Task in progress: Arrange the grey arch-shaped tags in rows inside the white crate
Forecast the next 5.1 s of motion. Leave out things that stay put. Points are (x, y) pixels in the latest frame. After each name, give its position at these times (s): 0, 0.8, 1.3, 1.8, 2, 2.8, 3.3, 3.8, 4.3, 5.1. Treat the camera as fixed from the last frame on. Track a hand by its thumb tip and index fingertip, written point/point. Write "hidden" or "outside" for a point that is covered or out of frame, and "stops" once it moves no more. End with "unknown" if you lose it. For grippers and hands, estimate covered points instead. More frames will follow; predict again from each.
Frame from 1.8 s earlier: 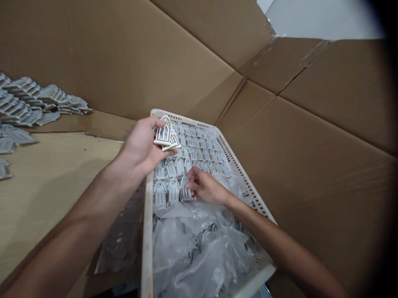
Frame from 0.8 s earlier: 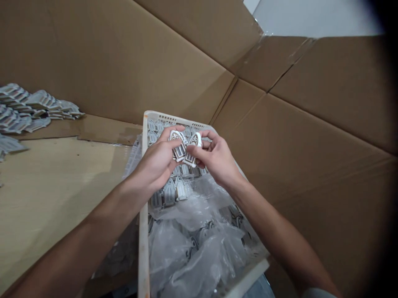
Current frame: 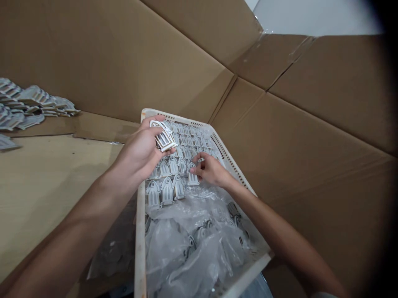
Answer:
first bunch of grey arch tags: (164, 137) (170, 140) (173, 145) (170, 139) (171, 138) (183, 150) (178, 142) (186, 154) (187, 157) (177, 163)
grey arch-shaped tag: (193, 175) (188, 188) stops
grey arch-shaped tag: hidden hidden (185, 152) (200, 160) (204, 177) (200, 186) stops
grey arch-shaped tag: hidden hidden hidden hidden hidden hidden (208, 170) (209, 183) stops
left hand: (166, 131)/(165, 118) (174, 133)/(174, 122) (186, 149)/(179, 146) (185, 149)/(180, 140) (185, 147)/(182, 141) (190, 156)/(187, 154) (189, 147)/(186, 151) (193, 155)/(188, 154) (196, 154)/(188, 155) (182, 159)/(189, 149)
right hand: (189, 170)/(193, 164) (186, 182)/(193, 179) (184, 152)/(184, 149) (197, 158)/(195, 158) (202, 178)/(200, 172) (196, 168)/(201, 171) (208, 169)/(215, 174) (211, 184)/(210, 178) (208, 179)/(209, 176) (219, 179)/(220, 177)

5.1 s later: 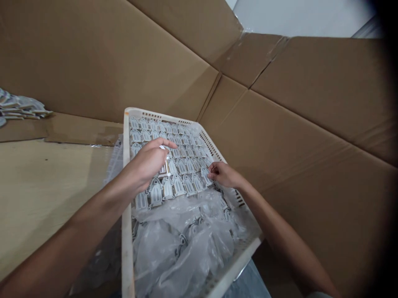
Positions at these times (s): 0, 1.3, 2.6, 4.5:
left hand: (168, 159)/(175, 148) (197, 160)/(196, 153) (187, 156)/(185, 157) unknown
right hand: (209, 176)/(210, 174) (212, 170)/(223, 167) (212, 178)/(217, 177) (209, 180)/(209, 182)

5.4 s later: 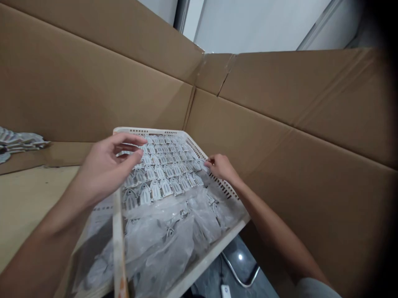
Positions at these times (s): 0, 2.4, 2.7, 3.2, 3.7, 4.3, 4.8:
second bunch of grey arch tags: hidden (43, 161) (118, 158) (99, 143) (101, 143) (119, 153) (115, 152)
grey arch-shaped tag: hidden hidden (132, 165) (146, 191) (134, 232) (130, 232) (130, 232)
left hand: (149, 150)/(147, 145) (59, 162)/(41, 153) (132, 160)/(123, 150) (120, 146)/(111, 139) (122, 146)/(111, 139) (135, 155)/(132, 150) (133, 152)/(133, 148)
right hand: (204, 165)/(205, 167) (171, 178)/(180, 185) (131, 171)/(140, 174) (143, 194)/(158, 194) (139, 231)/(141, 220) (146, 162)/(150, 170) (143, 181)/(150, 181)

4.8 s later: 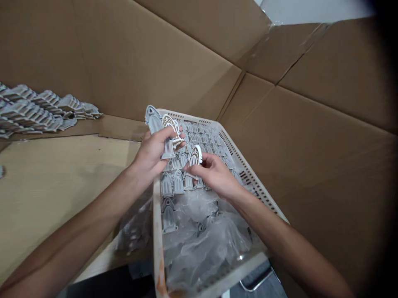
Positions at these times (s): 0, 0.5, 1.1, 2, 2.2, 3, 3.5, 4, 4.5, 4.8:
second bunch of grey arch tags: (163, 132) (162, 129) (165, 130) (179, 144) (176, 143) (177, 146) (178, 148) (181, 154) (189, 154) (191, 169)
grey arch-shaped tag: (195, 160) (191, 198) (184, 210) stops
grey arch-shaped tag: hidden hidden hidden hidden hidden (191, 180) (197, 204) stops
left hand: (181, 134)/(180, 130) (177, 133)/(176, 127) (182, 134)/(180, 128) (187, 140)/(189, 131) (186, 140)/(183, 137) (180, 136)/(179, 133) (183, 138)/(181, 136) (190, 143)/(187, 142) (204, 164)/(201, 160) (208, 179)/(206, 173)
right hand: (186, 168)/(192, 169) (184, 212)/(200, 206) (186, 209)/(191, 204) (192, 149)/(196, 145) (186, 149)/(189, 152) (192, 184)/(208, 189) (203, 208)/(199, 191) (196, 202)/(196, 193) (209, 150)/(211, 155) (192, 153)/(199, 150)

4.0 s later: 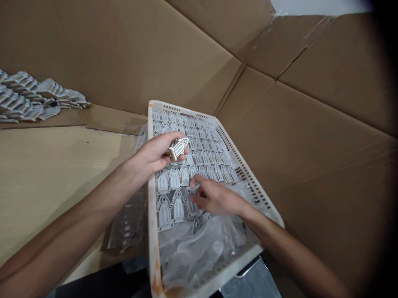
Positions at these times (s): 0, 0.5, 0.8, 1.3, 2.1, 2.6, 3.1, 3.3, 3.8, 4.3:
second bunch of grey arch tags: (178, 149) (186, 149) (188, 166) (181, 149) (182, 153) (192, 162) (196, 173) (190, 167) (184, 167) (184, 167)
grey arch-shaped tag: hidden hidden (199, 154) (212, 178) (202, 199) stops
grey arch-shaped tag: hidden hidden hidden hidden hidden hidden (209, 170) (224, 162) (214, 198) (213, 197)
left hand: (187, 138)/(184, 136) (202, 160)/(199, 156) (206, 176)/(204, 170) (196, 157)/(193, 154) (199, 162)/(195, 157) (202, 181)/(200, 172) (204, 198)/(204, 185) (201, 184)/(201, 171) (199, 160)/(201, 161) (198, 161)/(201, 160)
right hand: (192, 198)/(192, 190) (208, 145)/(210, 151) (190, 148)/(197, 146) (210, 177)/(216, 182) (198, 193)/(206, 192) (200, 160)/(202, 156) (210, 167)/(202, 166) (224, 162)/(225, 168) (213, 193)/(216, 187) (213, 192)/(216, 189)

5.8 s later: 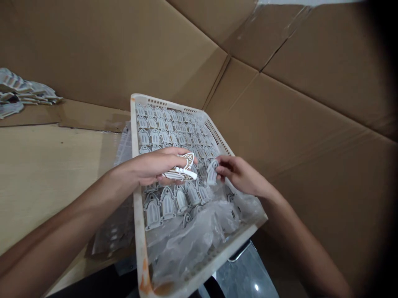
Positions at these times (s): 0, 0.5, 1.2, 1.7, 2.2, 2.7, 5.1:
second bunch of grey arch tags: (182, 168) (178, 159) (183, 164) (176, 153) (182, 149) (206, 166) hidden
grey arch-shaped tag: (212, 172) (213, 189) stops
grey arch-shaped tag: hidden hidden hidden (209, 167) (221, 184) (221, 189) (221, 189)
left hand: (193, 169)/(197, 162) (185, 152)/(186, 154) (188, 158)/(190, 157) (182, 151)/(180, 149) (187, 144)/(183, 153) (206, 166)/(208, 163) unknown
right hand: (213, 169)/(219, 175) (212, 184)/(213, 182) (194, 172)/(193, 156) (211, 168)/(214, 164) (218, 180)/(222, 181) (215, 166)/(209, 172) unknown

